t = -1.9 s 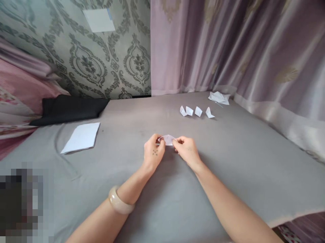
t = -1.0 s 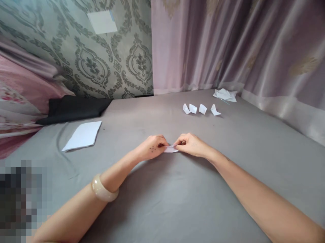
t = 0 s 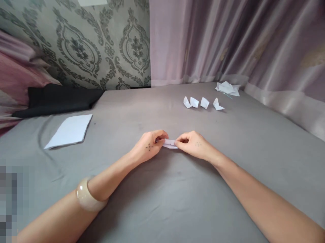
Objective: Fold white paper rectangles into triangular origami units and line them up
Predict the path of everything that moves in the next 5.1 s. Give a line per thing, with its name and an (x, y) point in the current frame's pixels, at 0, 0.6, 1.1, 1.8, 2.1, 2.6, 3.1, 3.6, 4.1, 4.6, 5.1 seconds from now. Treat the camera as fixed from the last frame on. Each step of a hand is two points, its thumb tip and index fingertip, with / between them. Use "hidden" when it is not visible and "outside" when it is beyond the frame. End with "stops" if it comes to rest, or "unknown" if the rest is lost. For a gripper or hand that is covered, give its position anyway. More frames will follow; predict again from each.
white origami unit: (170, 144) (172, 143) (172, 146) (169, 146) (170, 144) (169, 132) (166, 135) (163, 138) (164, 138) (163, 136) (173, 111)
left hand: (163, 140)/(168, 142) (173, 143)/(173, 145) (168, 142)/(172, 146) (166, 144)/(165, 150) (162, 145)/(165, 151) (164, 124)/(164, 125) (163, 133)/(166, 128) (162, 132)/(163, 138) (162, 138)/(162, 144) (160, 138)/(163, 135) (160, 127)/(159, 128)
right hand: (176, 143)/(175, 147) (176, 143)/(176, 148) (174, 143)/(175, 147) (173, 148)/(172, 152) (173, 147)/(171, 151) (176, 141)/(172, 142) (170, 146)/(166, 144) (168, 147)/(165, 149) (165, 150)/(165, 154) (166, 150)/(163, 151) (176, 118)/(174, 120)

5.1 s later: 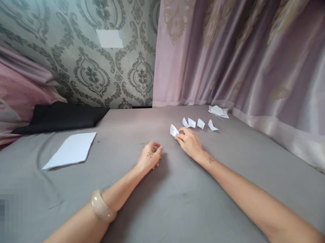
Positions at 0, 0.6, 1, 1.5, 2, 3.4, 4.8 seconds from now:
white origami unit: (174, 131) (177, 124) stops
right hand: (177, 138)/(175, 139) (179, 129)/(178, 127) (179, 129)/(177, 126) (180, 127)/(177, 127) (176, 130)/(176, 127) (187, 127)/(187, 124) (195, 127)/(193, 127)

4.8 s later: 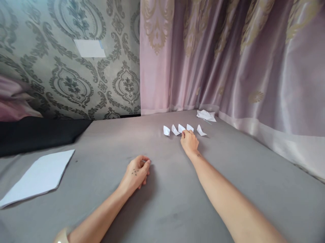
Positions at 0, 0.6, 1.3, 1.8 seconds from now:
right hand: (184, 134)/(182, 134) (185, 134)/(183, 133) (186, 139)/(187, 133) (194, 137)/(193, 132)

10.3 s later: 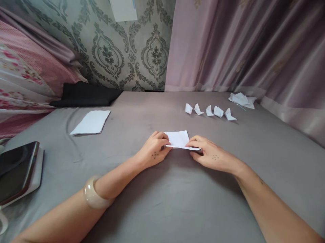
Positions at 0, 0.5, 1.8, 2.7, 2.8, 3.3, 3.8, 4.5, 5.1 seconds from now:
left hand: (169, 147)/(172, 148) (168, 142)/(163, 150) (170, 147)/(171, 149) (177, 135)/(180, 133) (176, 135)/(179, 134) (159, 121)/(159, 122) unknown
right hand: (194, 152)/(185, 150) (186, 138)/(191, 148) (189, 139)/(186, 135) (187, 134)/(182, 142) (185, 136)/(182, 144) (180, 145)/(181, 152) (182, 147)/(181, 153) (185, 143)/(184, 149) (182, 150)/(173, 141)

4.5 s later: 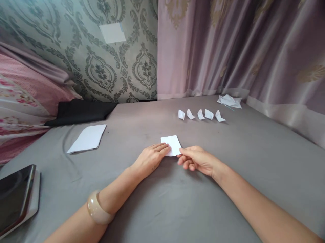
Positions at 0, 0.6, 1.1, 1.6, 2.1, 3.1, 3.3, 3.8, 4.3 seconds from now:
left hand: (165, 155)/(173, 150) (163, 155)/(171, 150) (164, 153)/(164, 160) (162, 147)/(161, 156) (161, 146)/(160, 156) (162, 146)/(161, 156) (162, 146)/(161, 156) (162, 147)/(162, 148) (158, 148)/(166, 149)
right hand: (179, 148)/(179, 155) (177, 156)/(168, 148) (176, 151)/(175, 155) (176, 146)/(178, 153) (176, 147)/(180, 153) (177, 146)/(179, 152) (176, 146)/(179, 152) (176, 146)/(179, 149) (177, 153)/(170, 152)

